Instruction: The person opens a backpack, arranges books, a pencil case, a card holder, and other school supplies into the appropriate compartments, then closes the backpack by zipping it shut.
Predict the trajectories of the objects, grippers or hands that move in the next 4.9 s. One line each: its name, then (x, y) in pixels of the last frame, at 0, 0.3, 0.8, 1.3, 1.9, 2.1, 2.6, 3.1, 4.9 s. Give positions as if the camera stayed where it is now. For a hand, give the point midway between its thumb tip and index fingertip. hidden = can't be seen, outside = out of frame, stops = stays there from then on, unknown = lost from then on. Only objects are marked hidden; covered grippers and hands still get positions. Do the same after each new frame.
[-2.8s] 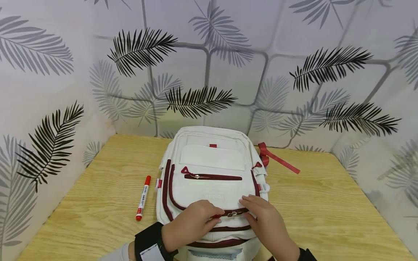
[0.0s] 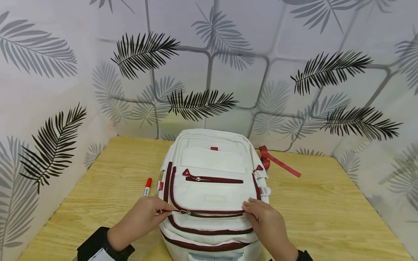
left hand: (177, 205) (172, 203) (166, 199) (163, 199) (162, 193) (160, 193) (160, 191) (160, 189) (167, 169)

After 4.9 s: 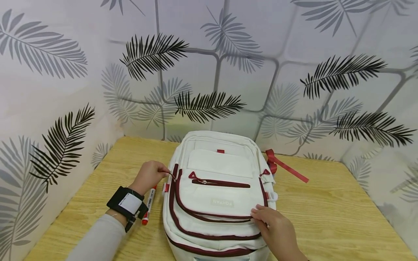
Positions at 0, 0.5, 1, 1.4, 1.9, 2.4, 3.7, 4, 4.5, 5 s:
white marker with red cap: (150, 202) (150, 202) (150, 201) (152, 200) (142, 196) (140, 192) (194, 195) (203, 190) (214, 187) (216, 189)
left hand: (173, 170) (165, 174) (158, 205) (153, 205) (143, 203) (139, 200) (185, 200) (195, 193) (205, 189) (207, 194)
right hand: (250, 210) (249, 212) (245, 212) (245, 211) (245, 202) (250, 182) (251, 160) stops

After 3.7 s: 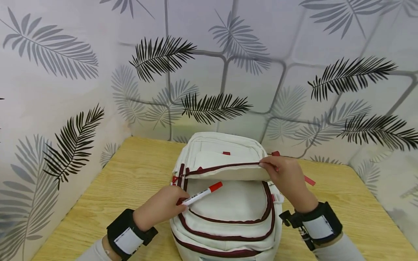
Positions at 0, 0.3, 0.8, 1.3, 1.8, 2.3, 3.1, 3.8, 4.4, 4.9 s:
white marker with red cap: (201, 195) (210, 190) (220, 188) (223, 190) (221, 190) hidden hidden hidden hidden hidden
left hand: (191, 200) (202, 194) (211, 190) (213, 195) (201, 194) (179, 177) (181, 181) (180, 182) (181, 185) (182, 192)
right hand: (258, 161) (258, 159) (259, 159) (258, 162) (259, 168) (259, 194) (251, 216) (247, 214) stops

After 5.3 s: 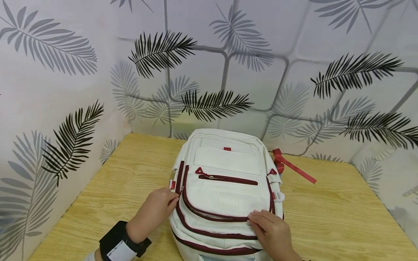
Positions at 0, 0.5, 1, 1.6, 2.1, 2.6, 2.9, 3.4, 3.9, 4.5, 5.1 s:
left hand: (183, 195) (185, 202) (189, 212) (202, 219) (206, 224) (212, 228) (208, 226) (198, 203) (199, 203) stops
right hand: (247, 212) (247, 212) (247, 212) (247, 212) (246, 211) (246, 212) (245, 212) (217, 222) (197, 235) (198, 231) (210, 232)

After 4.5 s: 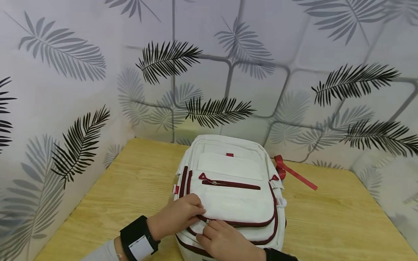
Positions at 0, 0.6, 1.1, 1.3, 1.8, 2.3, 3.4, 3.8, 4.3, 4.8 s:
white backpack with maroon zippers: (229, 199) (230, 198) (230, 198) (230, 198) (230, 198) (226, 197) (215, 196) stops
left hand: (204, 209) (204, 211) (203, 210) (203, 210) (201, 209) (194, 204) (175, 191) (188, 201) (206, 213) (206, 211)
right hand: (203, 235) (215, 236) (224, 234) (228, 232) (235, 232) (242, 231) (252, 227) (250, 226) (250, 213) (260, 202)

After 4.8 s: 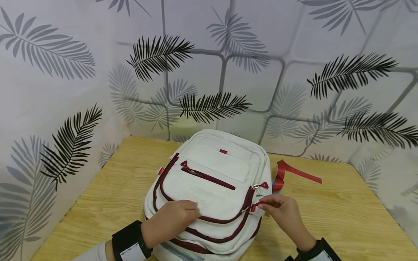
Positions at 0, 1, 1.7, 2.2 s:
left hand: (201, 209) (201, 210) (163, 181) (173, 194)
right hand: (256, 198) (262, 181) (266, 192) (263, 192)

